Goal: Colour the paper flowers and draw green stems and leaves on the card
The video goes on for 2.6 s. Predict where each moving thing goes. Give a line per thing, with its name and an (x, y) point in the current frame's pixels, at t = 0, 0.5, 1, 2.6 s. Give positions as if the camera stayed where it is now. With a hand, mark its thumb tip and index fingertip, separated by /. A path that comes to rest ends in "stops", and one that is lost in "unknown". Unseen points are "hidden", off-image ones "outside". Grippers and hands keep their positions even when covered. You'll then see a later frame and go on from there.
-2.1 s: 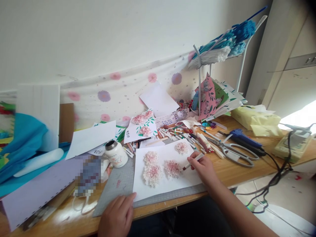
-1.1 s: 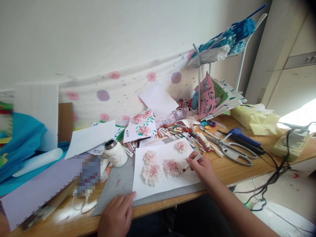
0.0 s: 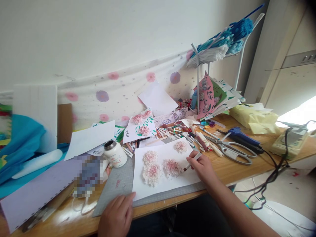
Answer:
white marker pen with dark red tip: (193, 162) (188, 164) (184, 168) (189, 165)
left hand: (129, 202)/(135, 195) (129, 201)/(136, 195) (129, 201)/(136, 195) (128, 195)/(132, 194)
right hand: (187, 157)/(190, 164) (182, 162)/(185, 167) (177, 168)/(180, 171) (183, 161)/(187, 168)

